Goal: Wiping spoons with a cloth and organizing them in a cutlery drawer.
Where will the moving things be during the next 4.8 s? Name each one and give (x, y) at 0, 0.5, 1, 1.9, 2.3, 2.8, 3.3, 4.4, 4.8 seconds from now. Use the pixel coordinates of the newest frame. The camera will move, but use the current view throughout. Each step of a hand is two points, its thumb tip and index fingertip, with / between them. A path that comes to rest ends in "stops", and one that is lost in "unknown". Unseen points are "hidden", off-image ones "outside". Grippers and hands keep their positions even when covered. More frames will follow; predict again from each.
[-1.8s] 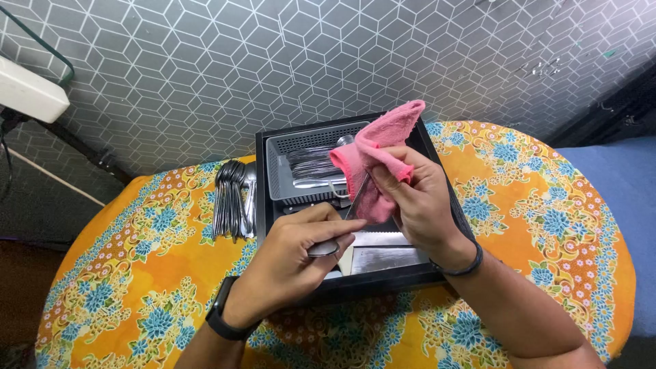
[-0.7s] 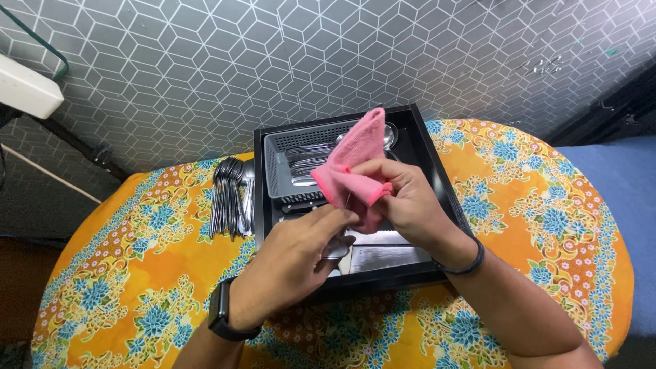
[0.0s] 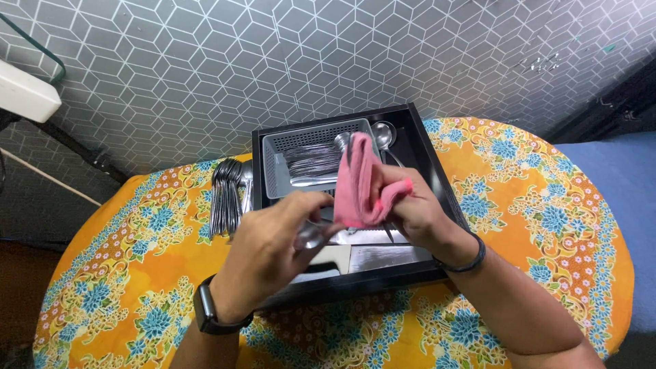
pink cloth: (362, 187) (342, 227) (350, 229) (467, 107) (450, 129) (444, 127) (443, 127) (385, 165) (384, 166)
metal spoon: (369, 195) (320, 224) (312, 205) (262, 163) (314, 184) (340, 176) (344, 175) hidden hidden
metal spoon: (306, 239) (283, 236) (272, 230) (235, 207) (293, 197) (295, 185) (296, 176) (291, 165) (288, 167)
left hand: (338, 233)/(330, 203) (317, 230)/(313, 217) (314, 218)/(295, 201) (264, 179)/(267, 173) (292, 200)/(301, 193) (337, 180)/(340, 179) (344, 181)/(340, 176) (335, 174)/(339, 159) (333, 167)/(337, 155)
right hand: (381, 213)/(382, 209) (334, 239)/(322, 250) (356, 237)/(367, 250) (483, 110)/(484, 100) (454, 124)/(447, 130) (445, 126)/(444, 135) (442, 124)/(445, 130) (382, 161)/(369, 151) (378, 161)/(367, 149)

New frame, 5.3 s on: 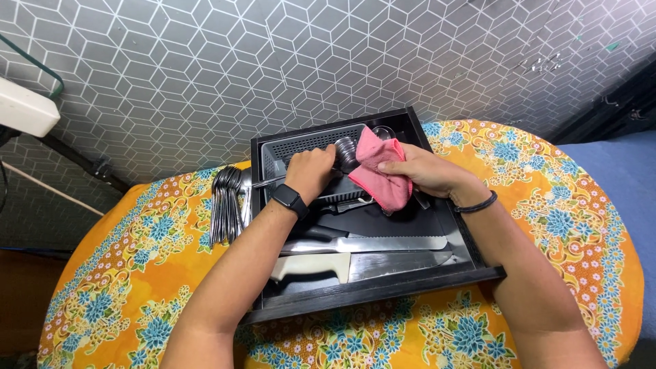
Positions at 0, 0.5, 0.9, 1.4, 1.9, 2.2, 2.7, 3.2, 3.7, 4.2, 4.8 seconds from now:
pink cloth: (381, 170) (380, 171) (378, 170) (383, 164) (392, 142) (340, 184) (354, 163) (372, 158) (353, 170) (353, 182) (383, 139)
metal spoon: hidden hidden hidden hidden (294, 232) (308, 222) (326, 214) (334, 211) (330, 210) (332, 215) (322, 194)
metal spoon: (285, 178) (288, 177) (288, 175) (282, 171) (281, 247) (305, 256) (300, 263) (297, 270) (295, 265) (300, 267) (296, 259)
left hand: (328, 169)/(329, 153) (336, 181)/(326, 171) (335, 181)/(325, 173) (294, 165)/(310, 129) (314, 194)/(303, 193) (325, 210)/(336, 197) (339, 212)/(349, 218) (336, 218)/(343, 239) (330, 216)/(342, 231) (333, 223)/(338, 248) (321, 203)/(338, 208)
right hand: (374, 165)/(365, 153) (373, 166)/(364, 154) (372, 167)/(362, 155) (381, 169)/(374, 156) (401, 182)/(390, 175) (330, 219)/(324, 201) (361, 192)/(354, 180) (368, 173)/(361, 172) (350, 192)/(342, 188) (343, 207)/(337, 185) (380, 157)/(373, 149)

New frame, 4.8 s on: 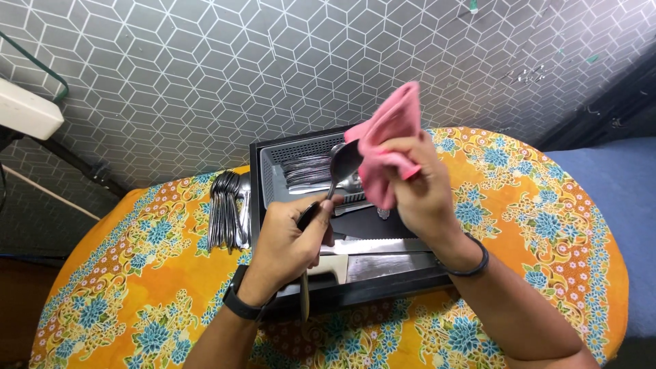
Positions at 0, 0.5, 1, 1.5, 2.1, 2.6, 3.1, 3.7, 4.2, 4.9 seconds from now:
pink cloth: (388, 141) (387, 153) (352, 171) (380, 156) (361, 169) (359, 169) (364, 174) (355, 180) (389, 152) (370, 182)
metal spoon: (329, 196) (326, 194) (336, 205) (345, 208) (344, 212) (339, 204) (343, 204) (338, 210) (325, 192) (346, 208)
metal spoon: (304, 260) (304, 258) (310, 263) (311, 266) (311, 267) (312, 260) (316, 234) (305, 264) (293, 227) (326, 240)
left hand: (328, 205)/(345, 210) (326, 203)/(341, 193) (337, 209)/(351, 223) (343, 214)/(347, 232) (345, 222)/(352, 235) (339, 210)/(349, 226) (338, 213)/(356, 210) (339, 216)/(340, 246) (319, 209)/(327, 220) (345, 224)/(349, 214)
right hand: (386, 159)/(379, 152) (379, 155)/(373, 144) (345, 201)/(354, 177) (374, 159)/(369, 156) (360, 183)/(355, 177) (356, 191)/(346, 179) (360, 193)/(351, 183) (359, 196)/(348, 192) (412, 148)/(411, 147) (371, 193)/(368, 183)

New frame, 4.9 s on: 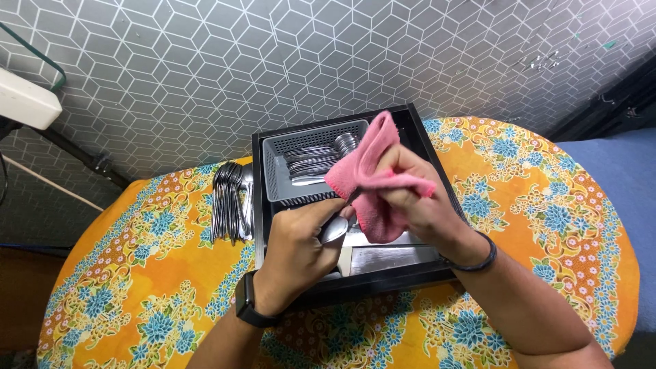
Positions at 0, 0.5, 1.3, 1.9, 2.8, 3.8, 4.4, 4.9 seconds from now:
pink cloth: (373, 174) (377, 175) (368, 183) (363, 195) (385, 152) (392, 156) (371, 164) (388, 153)
metal spoon: (348, 201) (350, 201) (334, 207) (332, 217) (358, 189) (365, 182) (353, 201) (365, 187)
metal spoon: (328, 234) (329, 233) (307, 231) (293, 236) (330, 235) stops
left hand: (347, 217)/(351, 207) (354, 215)/(356, 206) (333, 219)/(331, 212) (328, 228)/(321, 226) (342, 226)/(355, 193) (342, 229)/(356, 195) (329, 242)/(359, 194) (331, 245)/(357, 198)
right hand: (374, 186)/(371, 176) (379, 163)/(366, 158) (374, 189)/(367, 187) (376, 208)/(357, 216) (382, 165)/(375, 152) (397, 142)/(390, 134) (364, 177)/(350, 165) (398, 146)/(386, 128)

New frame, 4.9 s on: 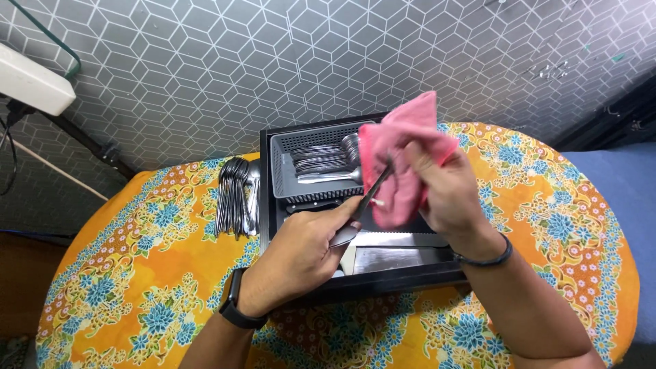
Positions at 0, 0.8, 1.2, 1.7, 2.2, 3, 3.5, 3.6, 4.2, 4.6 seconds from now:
pink cloth: (401, 154) (385, 156) (389, 160) (401, 152) (403, 150) (432, 140) (373, 170) stops
metal spoon: (375, 187) (370, 192) (377, 185) (384, 187) (381, 186) (396, 189) (388, 155) (393, 155) (387, 155) (387, 168)
metal spoon: (338, 238) (344, 244) (306, 238) (325, 246) (325, 245) (330, 249) (326, 242) (326, 242) (313, 241) (315, 238)
left hand: (338, 243)/(367, 197) (334, 240)/(362, 190) (366, 224)/(372, 193) (370, 248)/(384, 216) (344, 245)/(382, 206) (346, 255)/(380, 194) (340, 237)/(366, 189) (333, 244)/(367, 188) (354, 234)/(366, 190) (333, 225)/(361, 188)
right hand: (411, 146)/(400, 129) (391, 164)/(380, 160) (393, 149)/(387, 122) (405, 142)/(408, 118) (403, 153)/(393, 146) (435, 139)/(436, 137) (367, 185)/(354, 166) (378, 178)/(363, 160) (377, 177)/(361, 160) (376, 177)/(360, 154)

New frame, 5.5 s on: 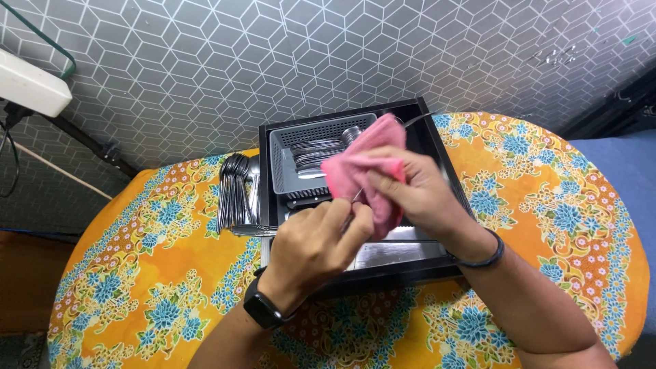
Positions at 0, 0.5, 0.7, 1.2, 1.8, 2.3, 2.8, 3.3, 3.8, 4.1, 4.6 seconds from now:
pink cloth: (367, 169) (373, 202) (364, 226) (355, 224) (449, 159) (430, 136) (425, 131) stops
metal spoon: (374, 169) (364, 148) (333, 179) (332, 173) (234, 155) (343, 176) (353, 171) (346, 162) hidden hidden hidden
metal spoon: (282, 232) (307, 214) (303, 213) (302, 206) (212, 188) (296, 172) (302, 157) (297, 155) (296, 152) (297, 159) (302, 159)
left hand: (357, 211)/(364, 210) (347, 200)/(326, 191) (350, 205)/(351, 195) (340, 189)/(339, 191) (236, 162)/(247, 168) (327, 170)/(333, 173) (338, 171)/(337, 164) (330, 165)/(339, 155) (334, 157)/(340, 152) (331, 157)/(340, 151) (337, 161)/(347, 154)
right hand: (365, 174)/(352, 161) (381, 203)/(367, 207) (373, 229)/(368, 243) (364, 229)/(362, 239) (452, 157)/(444, 155) (437, 121)/(433, 115) (432, 117)/(431, 111) (428, 119)/(424, 112) (426, 120)/(424, 112) (426, 120)/(423, 114) (424, 125)/(424, 118)

